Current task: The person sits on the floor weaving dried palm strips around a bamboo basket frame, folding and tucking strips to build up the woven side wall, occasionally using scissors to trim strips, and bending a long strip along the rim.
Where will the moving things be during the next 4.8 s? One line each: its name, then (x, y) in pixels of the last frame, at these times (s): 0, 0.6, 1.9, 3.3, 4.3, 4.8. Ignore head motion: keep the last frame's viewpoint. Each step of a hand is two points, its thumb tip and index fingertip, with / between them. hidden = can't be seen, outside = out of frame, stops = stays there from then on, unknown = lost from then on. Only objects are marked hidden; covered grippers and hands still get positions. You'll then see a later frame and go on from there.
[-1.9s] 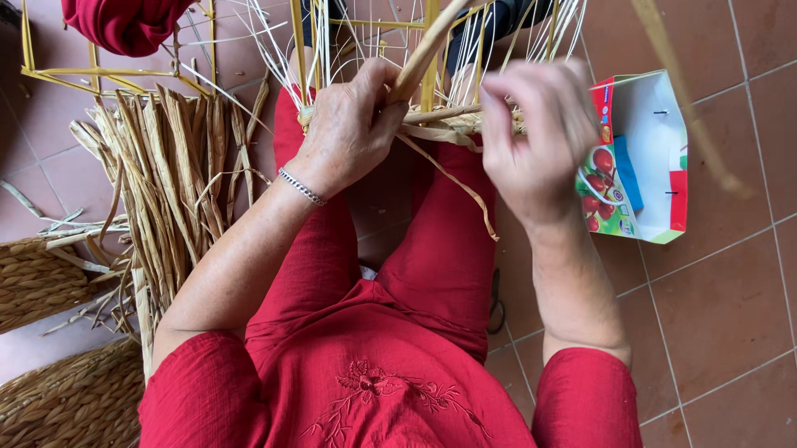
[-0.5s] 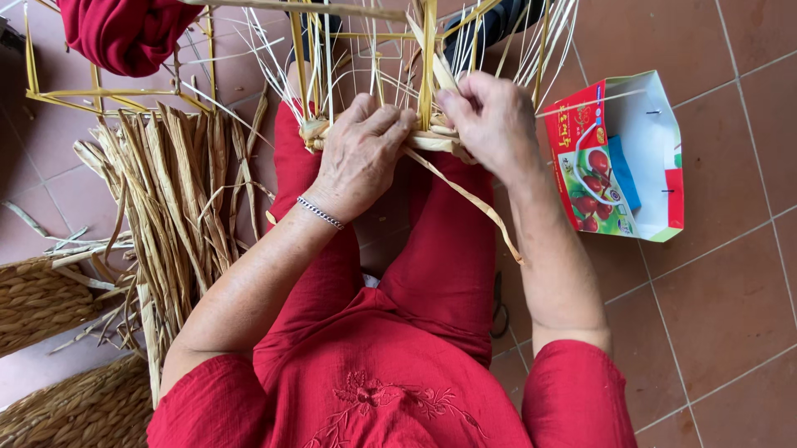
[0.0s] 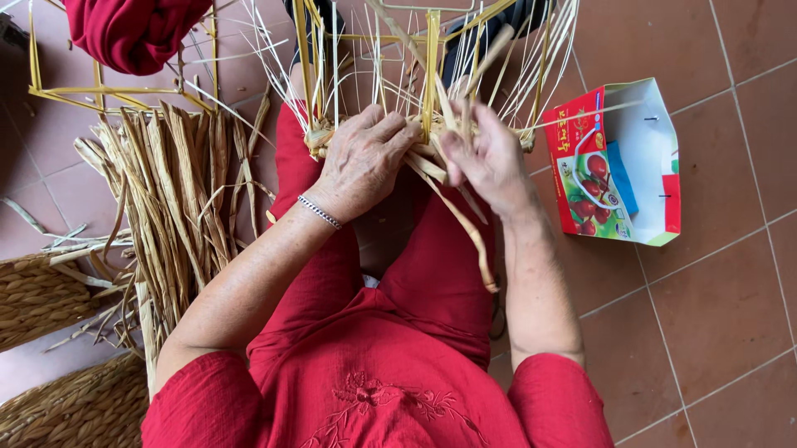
partly woven basket on yellow frame: (417, 93) (415, 87) (405, 78) (414, 96) (408, 110) (408, 106)
left hand: (405, 149)/(418, 126) (403, 122)/(410, 100) outside outside outside outside
right hand: (453, 132)/(447, 122) (496, 184)/(484, 172) (470, 10)/(471, 3) outside outside (505, 1)/outside

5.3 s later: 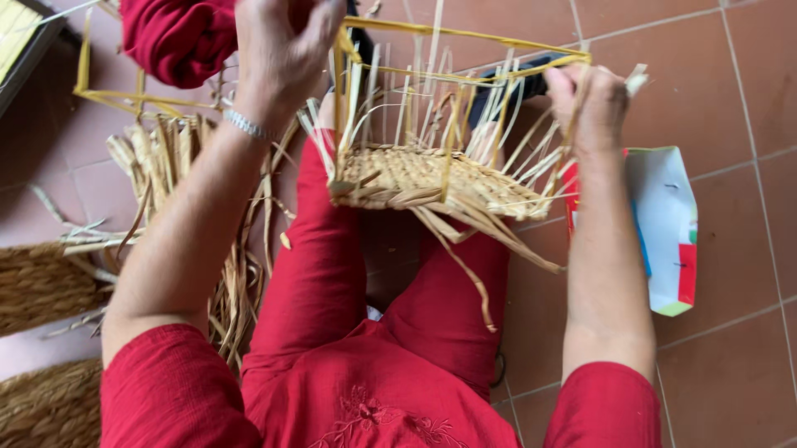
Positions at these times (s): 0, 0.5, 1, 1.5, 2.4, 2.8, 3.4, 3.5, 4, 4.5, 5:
partly woven basket on yellow frame: (448, 137) (449, 124) (451, 130) (446, 135) (439, 146) (447, 151) stops
left hand: (334, 19)/(325, 27) (349, 82)/(365, 81) (358, 69)/(336, 54) (353, 18)/(361, 34) (373, 201)/(385, 175) (410, 220)/(436, 186) (438, 224)/(460, 194) (442, 215)/(457, 194) (455, 205)/(457, 186) (447, 179)/(444, 160) (446, 190)/(438, 164)
right hand: (547, 60)/(554, 65) (522, 126)/(520, 114) (468, 151)/(469, 137) (459, 157)/(457, 153) (466, 199)/(472, 186) (466, 219)/(483, 206) (485, 262)/(490, 240) (520, 245)/(524, 226) (477, 237)/(487, 224) (497, 213)/(504, 214) (485, 203)/(492, 201)

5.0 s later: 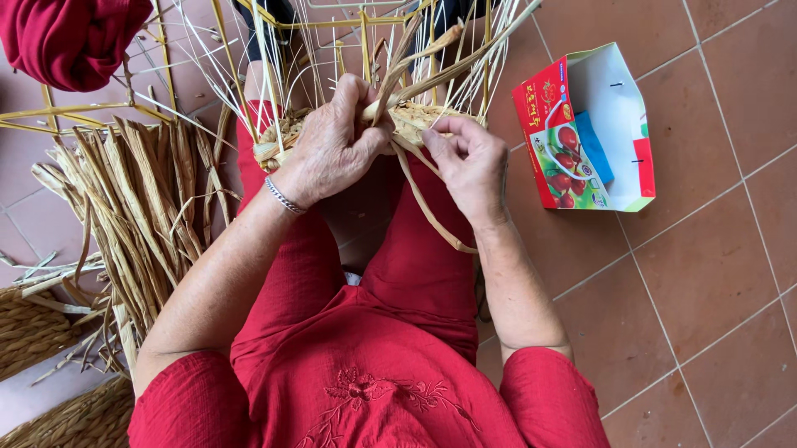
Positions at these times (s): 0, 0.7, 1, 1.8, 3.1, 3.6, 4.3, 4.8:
left hand: (382, 127)/(367, 101) (395, 152)/(399, 124) (405, 141)/(395, 134) (392, 130)/(380, 125) (400, 123)/(387, 114) (401, 128)/(382, 62) (432, 113)/(422, 117) (416, 128)/(434, 111)
right hand: (428, 134)/(434, 131) (398, 137)/(401, 131) (414, 128)/(419, 97) (418, 153)/(429, 149) (444, 163)/(454, 165) (448, 99)/(443, 92) (432, 186)/(450, 170) (453, 192)/(461, 171)

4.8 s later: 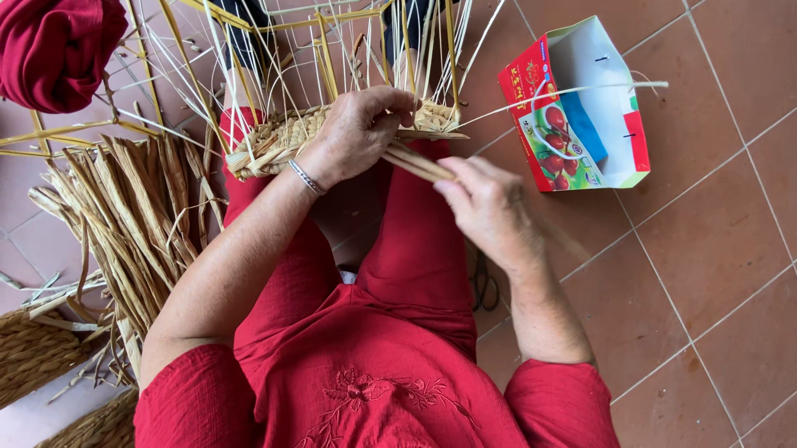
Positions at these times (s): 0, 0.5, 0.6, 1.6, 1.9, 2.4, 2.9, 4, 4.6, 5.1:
partly woven basket on yellow frame: (339, 90) (343, 87) (343, 87) (339, 90) (341, 89) (341, 93) (338, 86) (329, 84) (323, 59) (333, 84)
left hand: (398, 119)/(414, 100) (422, 165)/(415, 126) (436, 156)/(413, 126) (372, 147)/(374, 133) (371, 146)/(373, 126) (386, 152)/(379, 118) (377, 132)/(372, 116) (189, 118)/(184, 113) (152, 222)/(137, 229) (197, 230)/(194, 226)
right hand: (440, 181)/(446, 159) (453, 117)/(455, 111) (458, 120)/(455, 120) (396, 62)/(394, 63) (418, 209)/(401, 193) (488, 209)/(501, 194) (419, 154)/(436, 126) (415, 149)/(408, 128) (437, 105)/(440, 84) (402, 153)/(399, 136)

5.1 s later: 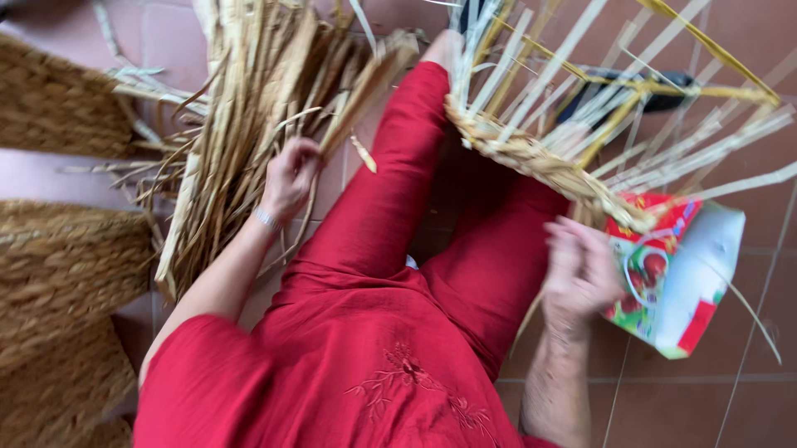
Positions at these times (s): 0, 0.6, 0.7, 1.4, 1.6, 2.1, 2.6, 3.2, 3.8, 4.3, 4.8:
partly woven basket on yellow frame: (579, 124) (579, 124) (579, 124) (562, 156) (558, 154) (553, 152) (535, 145) (541, 148) (549, 144) (542, 141) (558, 150)
long thick dried palm strip: (355, 100) (628, 390) (694, 397) (615, 327) (650, 309) (692, 310) (659, 335) (657, 327) (664, 350) (657, 348) (647, 371)
left hand: (319, 148)/(319, 143) (475, 233)/(497, 209) (512, 215)/(538, 187) (520, 226)/(533, 222) (524, 228)/(537, 225) (539, 211)/(544, 208) (549, 187)/(560, 173) (553, 202)/(562, 204) (562, 195)/(566, 182) (558, 192)/(562, 172) (565, 209)/(574, 199)
right hand: (560, 231)/(566, 216) outside/(782, 437) outside (560, 228)/(569, 234) (555, 219)/(567, 228) (566, 200)/(566, 208) (575, 240)/(591, 250) (576, 274)/(589, 259) (666, 234)/(677, 228) (575, 184)/(574, 181) (593, 215)/(609, 216)

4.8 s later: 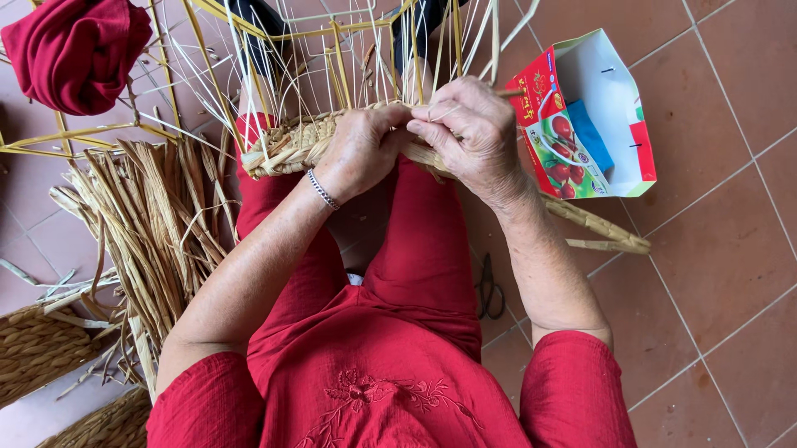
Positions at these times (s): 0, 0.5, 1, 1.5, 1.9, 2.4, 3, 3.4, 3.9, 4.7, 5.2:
long thick dried palm strip: (573, 214) (577, 225) (585, 237) (552, 255) (466, 242) (446, 255) (462, 261) (463, 257) (472, 261) (596, 92) (493, 70)
left hand: (411, 132)/(411, 119) (418, 136)/(410, 129) (412, 148)/(401, 147) (421, 118)/(413, 116) (418, 119)/(412, 113) (417, 122)/(412, 102) (419, 127)/(413, 107) (398, 115)/(394, 87) (430, 134)/(433, 130) (431, 140)/(426, 137) (429, 130)/(423, 126)
right hand: (412, 123)/(421, 114) (439, 131)/(446, 107) (442, 131)/(437, 118) (444, 165)/(455, 166) (462, 185)/(467, 192) (432, 193)/(443, 167) (455, 174)/(459, 161) (459, 128)/(472, 133) (458, 174)/(480, 165) (483, 135)/(485, 125) (465, 130)/(463, 124)

